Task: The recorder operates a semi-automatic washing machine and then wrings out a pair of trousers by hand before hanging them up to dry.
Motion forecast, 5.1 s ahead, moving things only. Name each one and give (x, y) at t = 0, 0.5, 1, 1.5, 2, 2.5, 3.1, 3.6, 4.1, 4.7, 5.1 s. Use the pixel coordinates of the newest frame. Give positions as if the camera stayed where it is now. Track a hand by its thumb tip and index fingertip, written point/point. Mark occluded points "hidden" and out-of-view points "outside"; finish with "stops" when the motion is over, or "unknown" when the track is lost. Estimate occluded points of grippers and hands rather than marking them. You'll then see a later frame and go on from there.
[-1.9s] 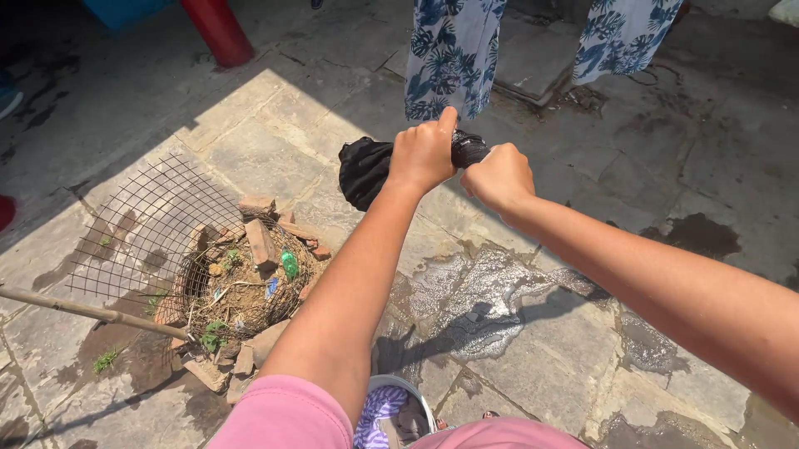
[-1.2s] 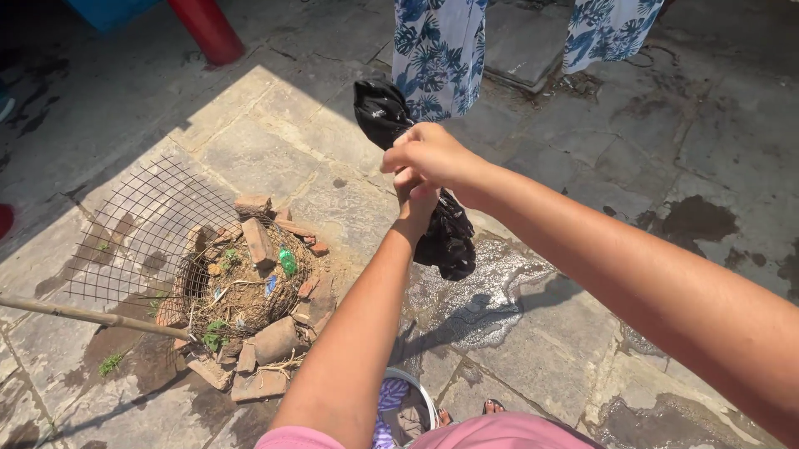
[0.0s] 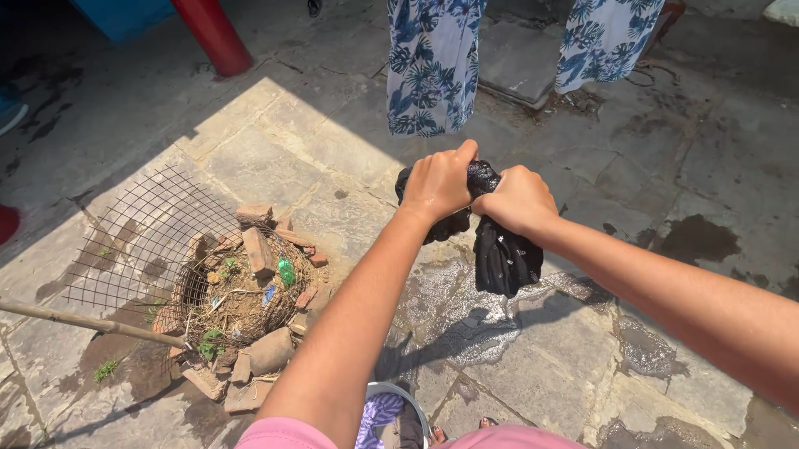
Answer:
black patterned trousers: (493, 224) (398, 205) (448, 224) (459, 234) (489, 225) (458, 146) (406, 95) (431, 123) (389, 106) (391, 93) (430, 122)
left hand: (463, 180)/(464, 160) (459, 189)/(446, 180) (465, 186)/(467, 181) (487, 198)/(473, 183) (477, 189)/(460, 183) (442, 108)/(444, 115) (470, 79)/(451, 77) (503, 123)/(490, 118) (428, 78)/(430, 89) (458, 75)/(456, 99) (488, 129)/(474, 146)
right hand: (481, 209)/(496, 208) (423, 160)/(418, 164) (464, 200)/(411, 176) (483, 181)/(486, 165) (478, 184)/(473, 176) (503, 117)/(488, 101) (478, 62)/(452, 76) (470, 111)/(445, 136) (455, 137)/(513, 63) (476, 84)/(471, 91) (460, 131)/(448, 147)

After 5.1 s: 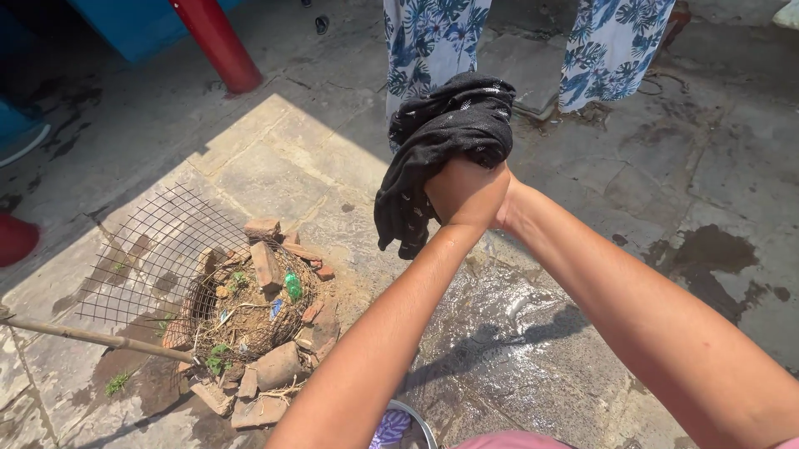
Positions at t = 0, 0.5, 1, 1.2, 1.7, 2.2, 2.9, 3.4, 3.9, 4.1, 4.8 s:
black patterned trousers: (437, 137) (473, 151) (486, 160) (486, 161) (486, 199) (497, 205) (527, 129) (472, 255) (491, 227) (488, 223) (500, 207)
left hand: (496, 145)/(482, 161) (513, 178)/(500, 181) (519, 186)/(504, 188) (512, 186)/(498, 189) (469, 144)/(489, 167) (470, 131)/(470, 151) (506, 166)/(481, 114) (476, 131)/(471, 130) (469, 173)/(426, 142) (455, 184)/(438, 149) (488, 109)/(473, 79)
right hand: (467, 145)/(456, 162) (481, 205)/(474, 214) (518, 251)/(488, 222) (493, 212)/(484, 223) (469, 149)/(505, 133) (504, 140)/(528, 108) (558, 2)/(576, 11) (492, 158)/(488, 134) (539, 137)/(534, 146) (502, 124)/(498, 119) (540, 124)/(533, 36)

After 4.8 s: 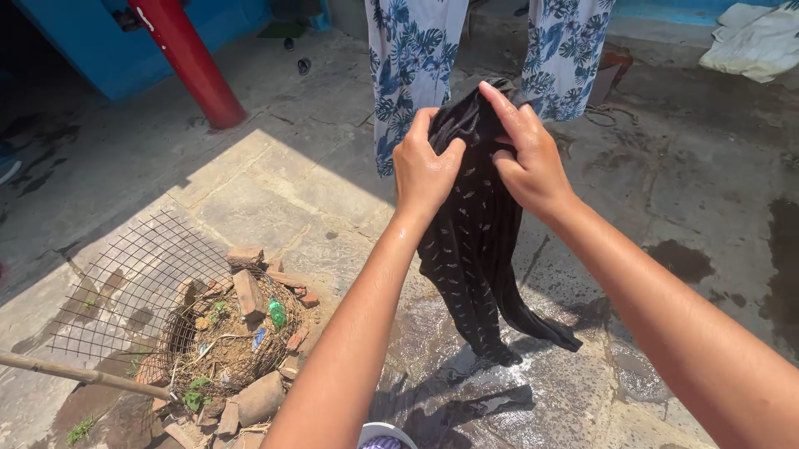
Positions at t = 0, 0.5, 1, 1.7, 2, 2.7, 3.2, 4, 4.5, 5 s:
black patterned trousers: (474, 224) (457, 239) (463, 251) (452, 252) (444, 261) (431, 274) (446, 291) (421, 261) (470, 255) (406, 301)
left hand: (459, 140)/(445, 115) (432, 131)/(427, 128) (406, 132)/(393, 159) (420, 149)/(444, 137) (397, 166)/(434, 178) (434, 208)/(436, 201) (470, 192)/(471, 197) (414, 239)/(416, 229) (451, 164)/(468, 170) (407, 216)/(421, 226)
right hand: (504, 152)/(491, 81) (480, 155)/(484, 148) (442, 196)/(431, 193) (446, 201)/(442, 192) (456, 202)/(455, 197) (419, 192)/(414, 166) (414, 247)/(409, 256) (409, 205)/(393, 217) (422, 262)/(410, 266) (435, 300)/(416, 277)

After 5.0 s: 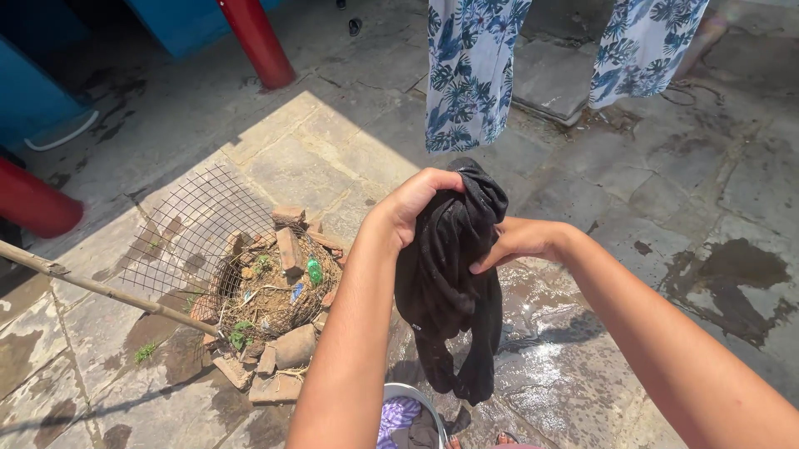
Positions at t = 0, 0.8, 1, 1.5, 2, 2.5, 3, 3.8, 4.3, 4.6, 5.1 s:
black patterned trousers: (449, 268) (479, 227) (498, 222) (473, 237) (478, 245) (479, 227) (481, 221) (438, 243) (458, 237) (482, 247) (473, 252)
left hand: (460, 180)/(473, 192) (439, 226)/(436, 205) (440, 208)/(447, 209) (447, 138)/(465, 128) (462, 190)/(457, 185) (465, 191)/(466, 184) (440, 163)/(427, 147) (405, 159)/(418, 169) (424, 140)/(444, 147) (461, 198)/(455, 169) (479, 188)/(479, 185)
right hand: (479, 270)/(460, 245) (502, 138)/(503, 137) (546, 110)/(544, 107) (497, 220)/(507, 189) (474, 139)/(469, 153) (478, 115)/(477, 102) (488, 136)/(498, 124) (439, 169)/(440, 175) (456, 186)/(447, 172) (475, 169)/(468, 165) (499, 178)/(510, 154)

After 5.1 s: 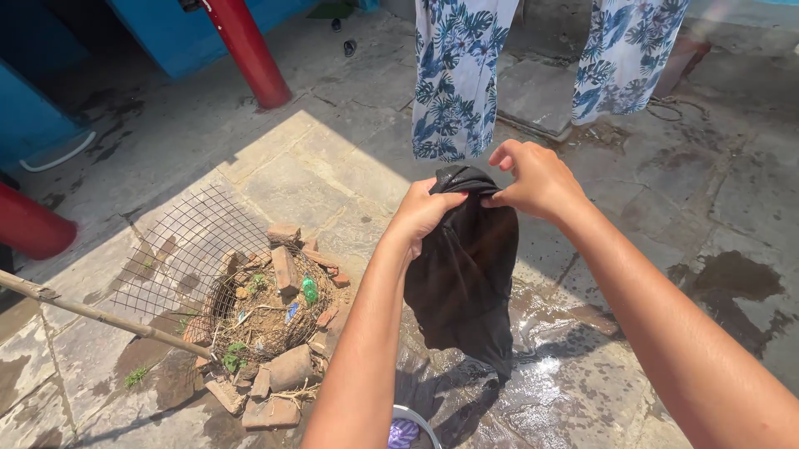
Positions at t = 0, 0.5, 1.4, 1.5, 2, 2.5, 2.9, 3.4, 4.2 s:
black patterned trousers: (464, 268) (458, 269) (489, 259) (495, 267) (495, 289) (469, 297) (567, 270) (466, 268) (431, 259)
left hand: (468, 206)/(469, 203) (490, 183)/(496, 178) (458, 216)/(452, 189) (468, 198)/(460, 179) (516, 184)/(502, 174) (471, 206)/(463, 210) (562, 197)/(566, 204) (408, 215)/(413, 221) (399, 191)/(396, 195)
right hand: (487, 196)/(497, 172) (435, 261)/(421, 267) (474, 197)/(471, 195) (480, 190)/(474, 188) (506, 198)/(484, 190) (456, 202)/(445, 211) (440, 233)/(429, 240) (495, 239)/(488, 244) (601, 280)/(602, 272)

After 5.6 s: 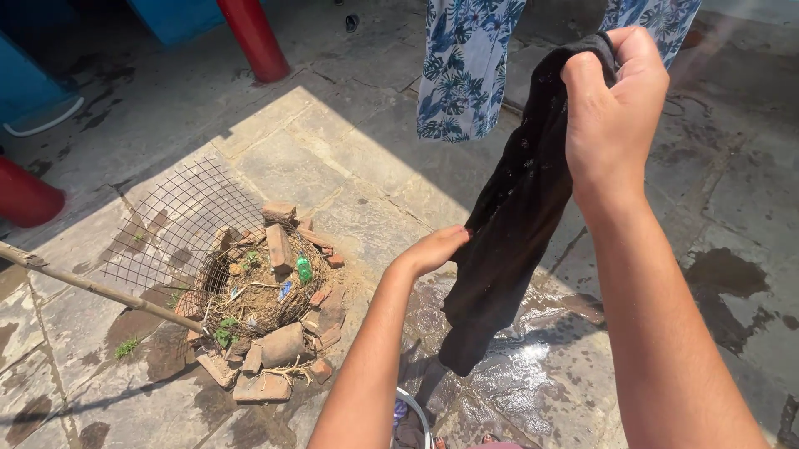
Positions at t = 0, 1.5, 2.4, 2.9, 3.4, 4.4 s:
black patterned trousers: (512, 218) (420, 242) (464, 247) (467, 208) (442, 155) outside
left hand: (467, 224)/(466, 228) (381, 123)/(405, 136) (334, 195)/(347, 191) (332, 154)/(336, 150) (380, 126)/(354, 76) outside
right hand: (580, 61)/(577, 70) (436, 264)/(432, 259) (582, 183)/(575, 167) (619, 122)/(580, 154) (522, 104)/(539, 31) outside

